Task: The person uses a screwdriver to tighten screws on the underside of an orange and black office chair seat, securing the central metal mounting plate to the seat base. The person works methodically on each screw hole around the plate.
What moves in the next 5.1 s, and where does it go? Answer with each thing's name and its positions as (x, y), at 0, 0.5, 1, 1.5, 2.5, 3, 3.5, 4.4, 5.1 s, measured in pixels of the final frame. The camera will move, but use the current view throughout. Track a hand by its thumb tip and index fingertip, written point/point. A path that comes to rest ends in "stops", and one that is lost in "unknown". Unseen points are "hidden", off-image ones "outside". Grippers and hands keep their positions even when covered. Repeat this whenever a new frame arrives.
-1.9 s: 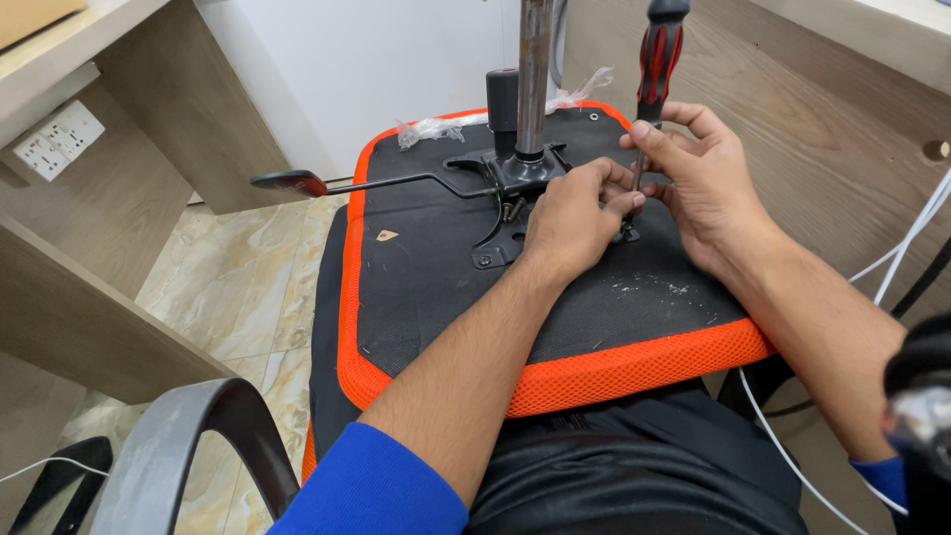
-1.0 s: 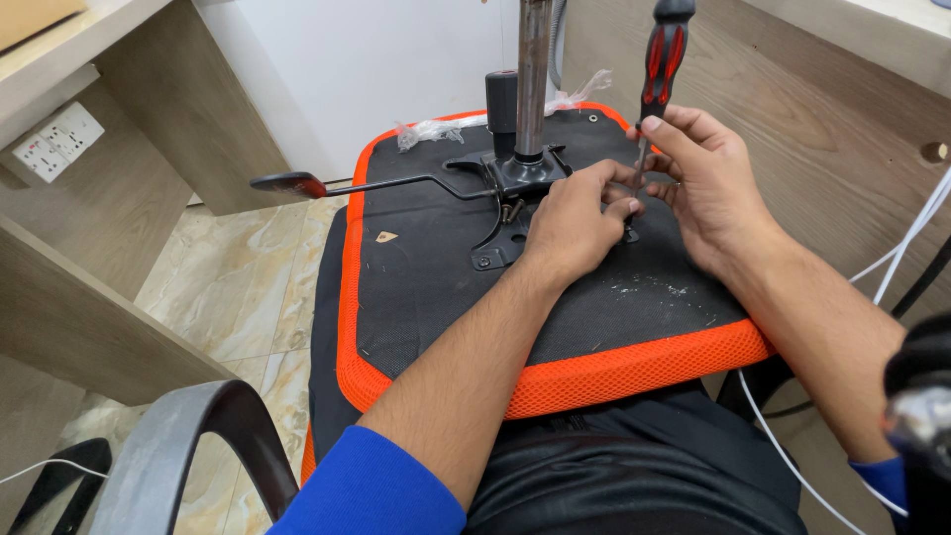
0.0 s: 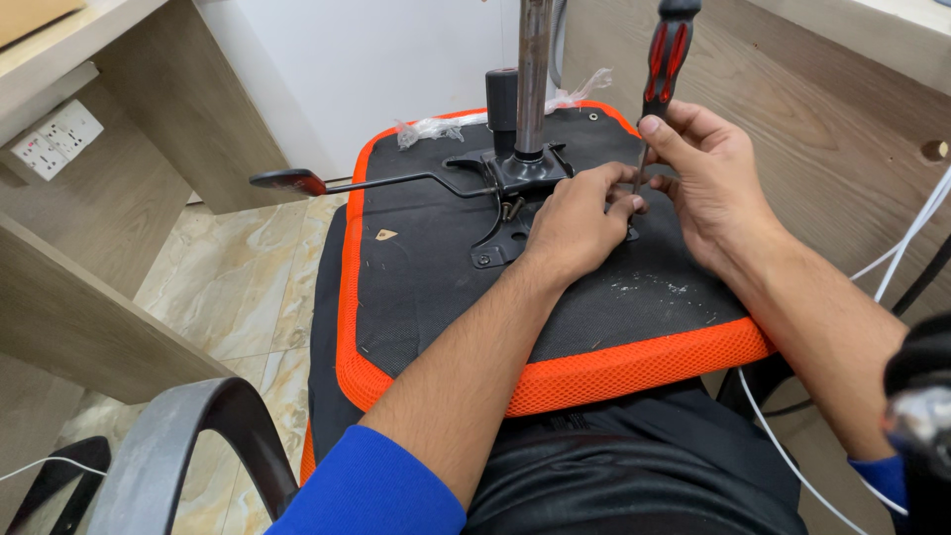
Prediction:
left hand: (641, 199)/(643, 180) (643, 202)/(644, 182) (638, 201)/(637, 183) (646, 202)/(639, 189) (646, 210)/(634, 203) (644, 208)/(634, 201) (645, 207)/(632, 200) (641, 203)/(644, 187) (633, 210)/(636, 194)
right hand: (647, 124)/(647, 114) (649, 119)/(656, 115) (648, 118)/(647, 114) (651, 122)/(663, 106) (653, 120)/(665, 109) (655, 118)/(668, 101) (660, 115)/(666, 104) (659, 114)/(658, 111) (659, 112)/(650, 113)

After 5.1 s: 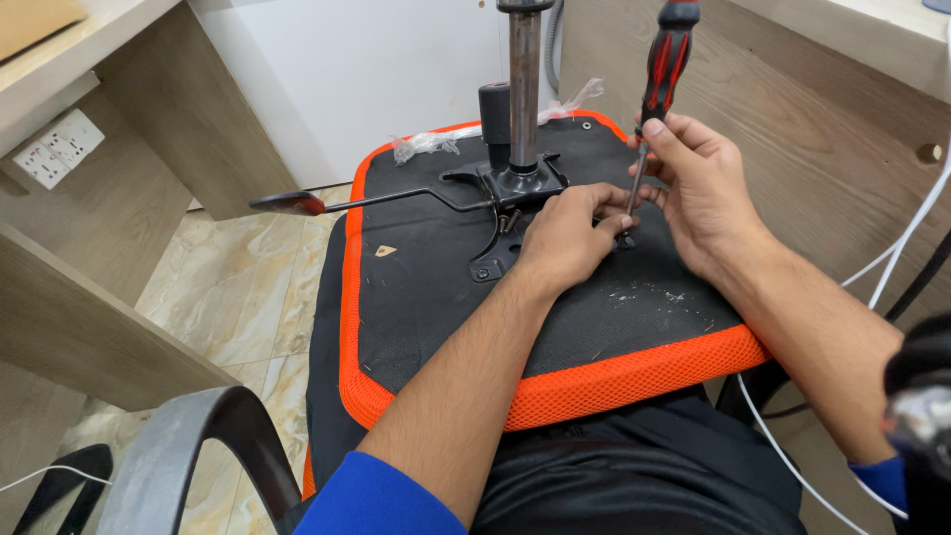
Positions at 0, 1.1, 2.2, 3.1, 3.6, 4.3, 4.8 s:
left hand: (628, 219)/(631, 204) (624, 230)/(625, 213) (628, 226)/(619, 219) stops
right hand: (650, 125)/(642, 125) (637, 132)/(647, 129) (633, 132)/(631, 131) (641, 127)/(639, 123) stops

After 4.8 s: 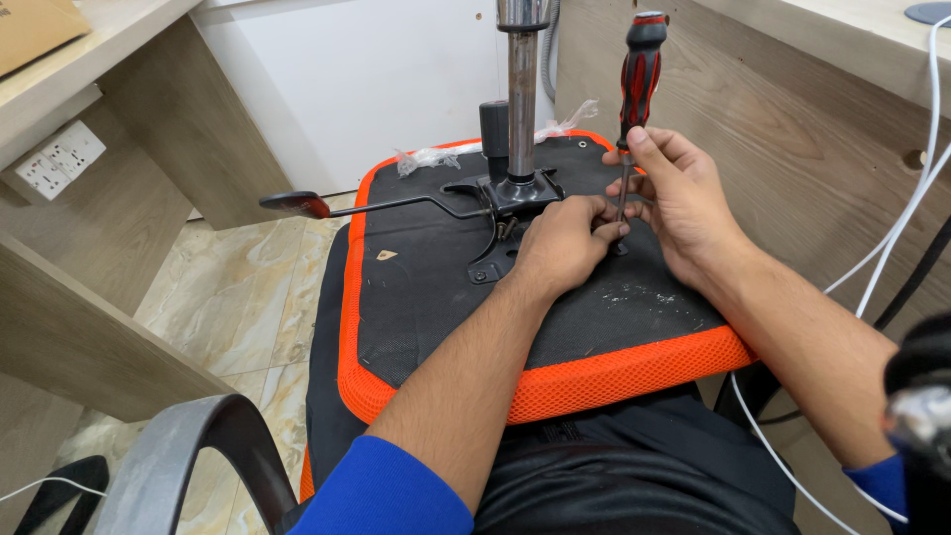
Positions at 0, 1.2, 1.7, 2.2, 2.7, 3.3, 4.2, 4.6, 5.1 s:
right hand: (635, 132)/(628, 142) (627, 143)/(628, 135) (631, 140)/(632, 136) (626, 143)/(636, 133) (631, 140)/(636, 136) (627, 143)/(636, 129) stops

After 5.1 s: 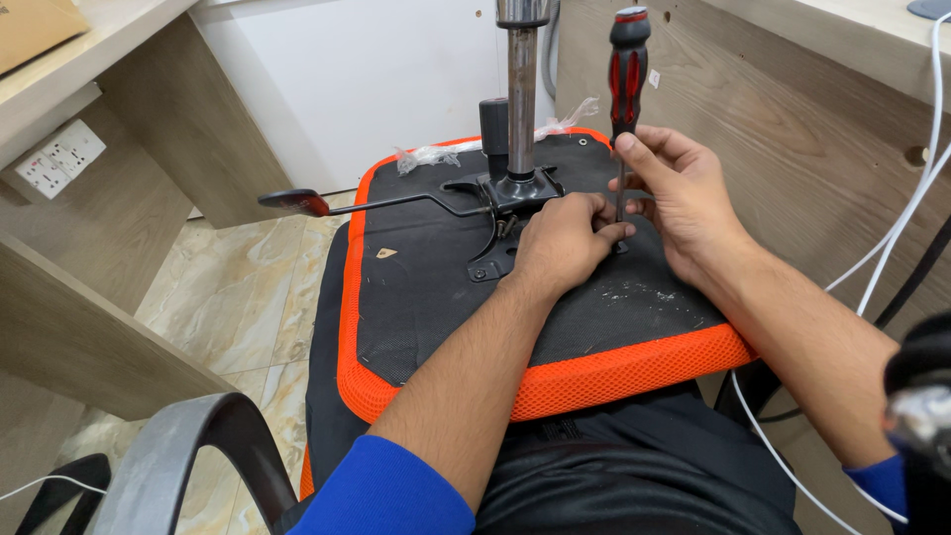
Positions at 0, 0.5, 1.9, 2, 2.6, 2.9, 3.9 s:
right hand: (624, 141)/(619, 139) (630, 136)/(644, 125) (631, 137)/(640, 125) (633, 136)/(643, 126) (620, 145)/(637, 128) stops

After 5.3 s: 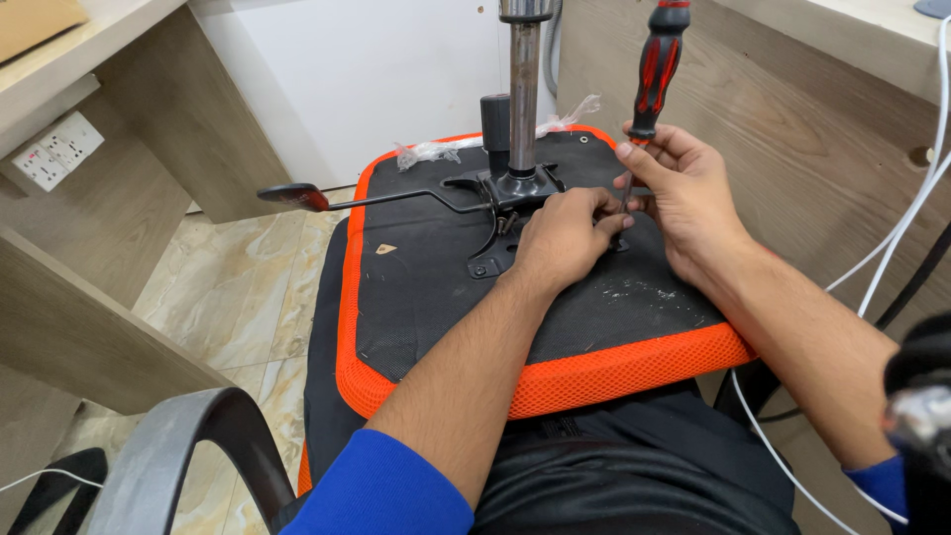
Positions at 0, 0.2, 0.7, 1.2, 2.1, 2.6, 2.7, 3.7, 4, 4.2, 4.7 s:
right hand: (623, 149)/(624, 136) (628, 145)/(650, 117) (638, 130)/(643, 122) (637, 130)/(644, 124) (635, 131)/(639, 125) (633, 133)/(638, 127) (630, 135)/(635, 129) (638, 131)/(652, 125) (636, 132)/(654, 126) (639, 132)/(647, 128) (644, 127)/(649, 124)

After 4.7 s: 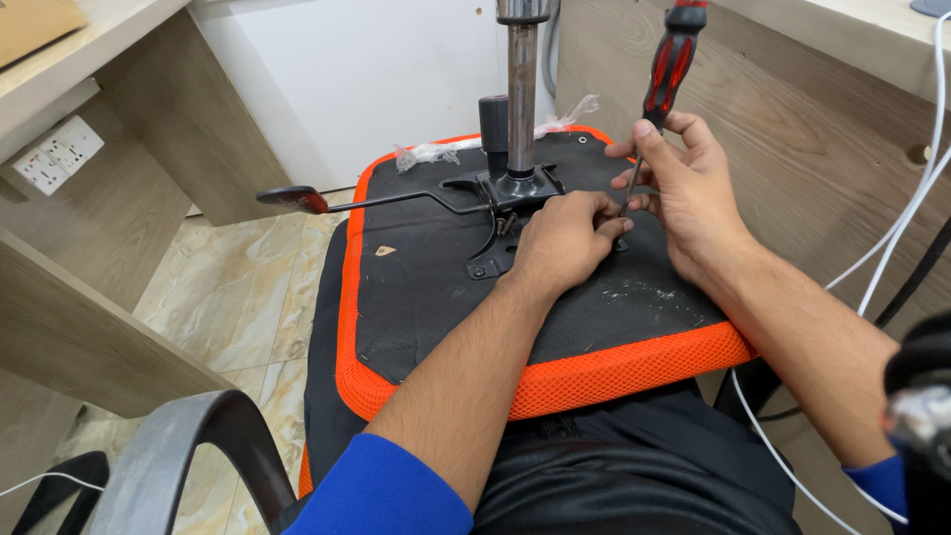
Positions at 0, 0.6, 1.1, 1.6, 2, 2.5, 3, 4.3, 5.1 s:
red and black screwdriver: (658, 100) (656, 100) (652, 101) (640, 101) (641, 101) (644, 100) (640, 101) (636, 105) (629, 104)
right hand: (642, 126)/(647, 123) (641, 125)/(651, 124) (634, 128)/(645, 126) (633, 129)/(628, 133) (629, 131)/(629, 130) (627, 134)/(625, 130) (626, 139)/(646, 118) (617, 149)/(641, 131) (620, 150)/(634, 144)

